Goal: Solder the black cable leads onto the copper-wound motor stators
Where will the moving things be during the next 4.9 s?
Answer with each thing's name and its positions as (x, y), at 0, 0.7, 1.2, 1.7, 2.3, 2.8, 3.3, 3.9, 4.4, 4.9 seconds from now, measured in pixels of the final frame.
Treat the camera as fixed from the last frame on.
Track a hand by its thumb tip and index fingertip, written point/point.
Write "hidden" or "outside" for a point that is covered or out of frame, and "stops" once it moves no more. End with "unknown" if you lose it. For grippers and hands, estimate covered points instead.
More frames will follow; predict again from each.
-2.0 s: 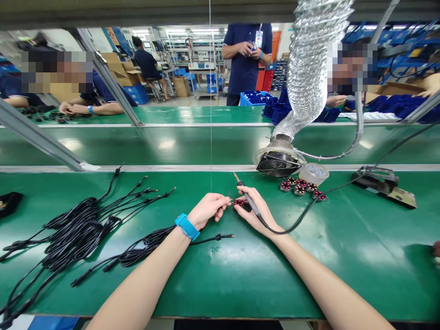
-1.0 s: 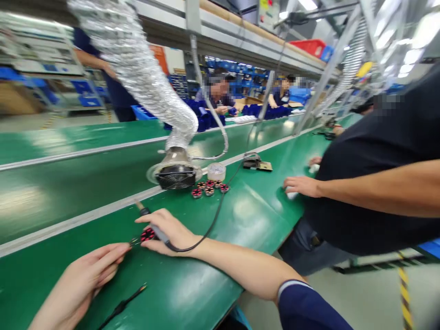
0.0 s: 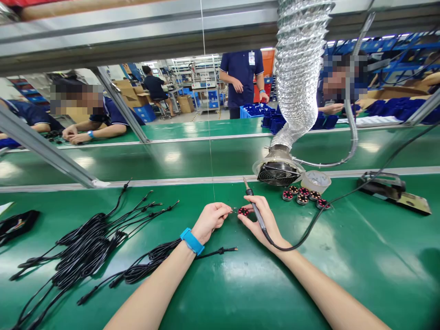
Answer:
gray soldering iron: (256, 212) (254, 216) (252, 216) (246, 215) (275, 223) (341, 215) (339, 218) (325, 230) (252, 224) (253, 225)
red copper-wound motor stator: (243, 211) (244, 213) (243, 214) (238, 207) (234, 200) stops
red copper-wound motor stator: (323, 204) (323, 204) (323, 204) (323, 204) (323, 204) (324, 204) (320, 207) (307, 221) (240, 222) (241, 222)
bundled black cable: (162, 250) (162, 251) (162, 252) (177, 246) (213, 221) (176, 246) (172, 235) (158, 224) stops
thin silver solder wire: (209, 124) (213, 131) (213, 133) (179, 122) (179, 122) (179, 122) (179, 122) (203, 128) (206, 125) (211, 129)
left hand: (233, 208)/(229, 214) (238, 216)/(235, 217) (238, 213)/(234, 219) (243, 213)/(237, 220) (228, 200)/(228, 201) (190, 227)/(187, 228) (166, 237)/(162, 238) (218, 214)/(217, 224) (237, 217)/(236, 223) (238, 216)/(235, 223)
right hand: (242, 215)/(244, 199) (242, 218)/(241, 201) (242, 218)/(239, 201) (241, 214)/(234, 204) (264, 214)/(261, 203) (335, 212)/(330, 200) (322, 216)/(325, 203) (308, 227)/(309, 214) (241, 229)/(240, 215) (243, 228)/(240, 216)

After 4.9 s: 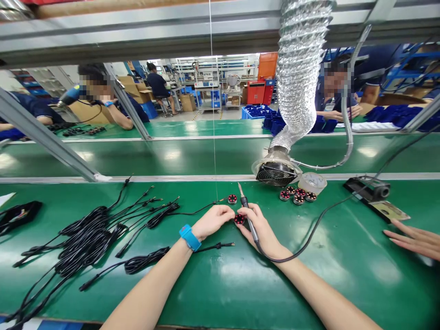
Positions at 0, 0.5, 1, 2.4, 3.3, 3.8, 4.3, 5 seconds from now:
bundled black cable: (142, 262) (142, 262) (142, 262) (142, 262) (153, 260) stops
thin silver solder wire: (214, 128) (212, 131) (220, 133) (213, 132) (217, 133) (219, 134) stops
left hand: (236, 213)/(233, 220) (237, 214)/(234, 220) (235, 212)/(235, 215) (234, 213)/(232, 219) (240, 224)/(233, 225) (241, 218)/(239, 223) (243, 228)/(237, 233) (238, 218)/(235, 223)

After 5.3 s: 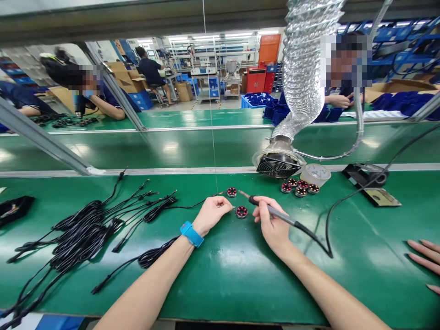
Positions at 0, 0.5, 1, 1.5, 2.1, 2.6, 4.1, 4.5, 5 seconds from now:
gray soldering iron: (273, 210) (270, 217) (274, 215) (265, 213) (250, 213) (251, 215) (279, 224) (280, 223) (269, 214)
right hand: (260, 204)/(254, 200) (259, 209)/(251, 212) (262, 207)/(254, 210) (255, 206)/(248, 205) (244, 212)/(236, 201) (244, 212)/(237, 203) (267, 212)/(257, 220) (269, 212)/(259, 219) (259, 207)/(251, 206)

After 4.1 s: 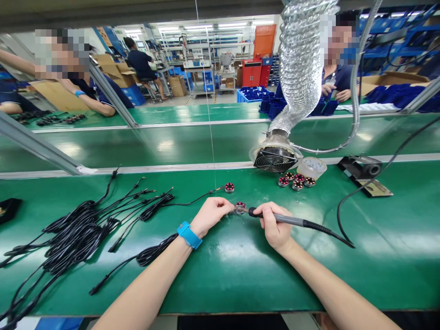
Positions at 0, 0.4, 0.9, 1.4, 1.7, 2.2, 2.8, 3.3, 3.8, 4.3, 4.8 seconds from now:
gray soldering iron: (276, 217) (278, 216) (267, 208) (249, 208) (251, 210) (250, 212) (253, 207) (276, 219) stops
right hand: (265, 206)/(255, 214) (267, 206)/(257, 214) (257, 201)/(249, 200) (243, 207)/(236, 198) (243, 209)/(237, 200) (242, 213)/(236, 201) (243, 209)/(241, 197) (265, 209)/(257, 214) (260, 211)/(252, 218) stops

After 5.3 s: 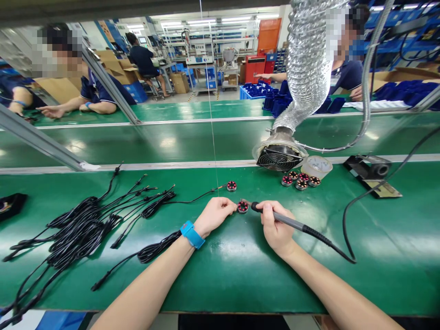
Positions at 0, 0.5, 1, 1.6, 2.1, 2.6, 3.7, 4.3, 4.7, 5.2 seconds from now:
gray soldering iron: (275, 214) (258, 206) (252, 207) (257, 203) (257, 204) (255, 205) (252, 205) (275, 202) (276, 201) (279, 195)
red copper-wound motor stator: (232, 185) (232, 185) (232, 185) (232, 185) (232, 185) (232, 185) (232, 185) (230, 184) (234, 190) (228, 172)
red copper-wound motor stator: (242, 207) (242, 207) (242, 206) (247, 203) (247, 204) (246, 206) (244, 205) (246, 204) (238, 193) (237, 142)
bundled black cable: (153, 208) (153, 208) (153, 208) (153, 208) (153, 208) (153, 208) (153, 208) (153, 208) (180, 198) (205, 189)
bundled black cable: (151, 251) (149, 252) (143, 255) (141, 264) (143, 262) (145, 260) (145, 270) (169, 252) (183, 242) (209, 193)
thin silver solder wire: (212, 119) (209, 117) (203, 102) (209, 80) (215, 82) (210, 88) (211, 84) (272, 117) stops
left hand: (237, 208)/(236, 213) (238, 207)/(236, 213) (236, 207)/(236, 213) (240, 203)/(232, 208) (240, 205)/(234, 209) (240, 207)/(237, 211) (232, 196)/(232, 204) (249, 211)/(246, 195) (234, 201)/(236, 192) (236, 148)/(235, 145)
right hand: (266, 205)/(257, 209) (249, 208)/(245, 193) (243, 211)/(239, 193) (245, 206)/(245, 192) (246, 207)/(246, 192) (243, 209)/(243, 194) (251, 209)/(242, 196) (267, 197)/(265, 187) (269, 196)/(266, 186) (275, 194)/(273, 183)

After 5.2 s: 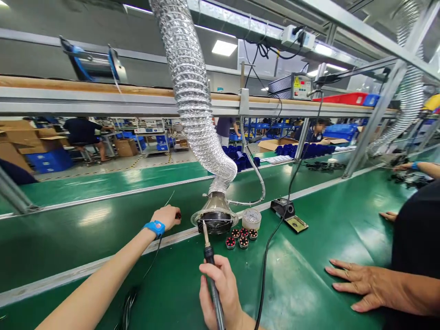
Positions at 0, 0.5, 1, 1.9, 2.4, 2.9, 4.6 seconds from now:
gray soldering iron: (213, 280) (215, 276) (211, 290) (207, 306) (206, 307) (207, 309) (210, 279)
red copper-wound motor stator: (167, 257) (161, 236) (155, 217) stops
red copper-wound motor stator: (178, 215) (142, 233) (82, 261) stops
bundled black cable: (131, 301) (161, 258) (146, 262) outside stops
bundled black cable: (126, 316) (158, 273) (139, 289) outside stops
thin silver solder wire: (170, 198) (170, 198) (170, 198) (131, 196) (100, 195) (98, 196) hidden
left hand: (179, 220)/(180, 215) (187, 205)/(183, 199) (166, 255)/(150, 254) outside outside outside (137, 314)/(135, 327)
right hand: (212, 278)/(203, 268) (212, 280)/(204, 270) (205, 287)/(199, 276) (193, 305)/(193, 288) (191, 311)/(192, 288) (194, 308)/(193, 290) (200, 293)/(201, 292)

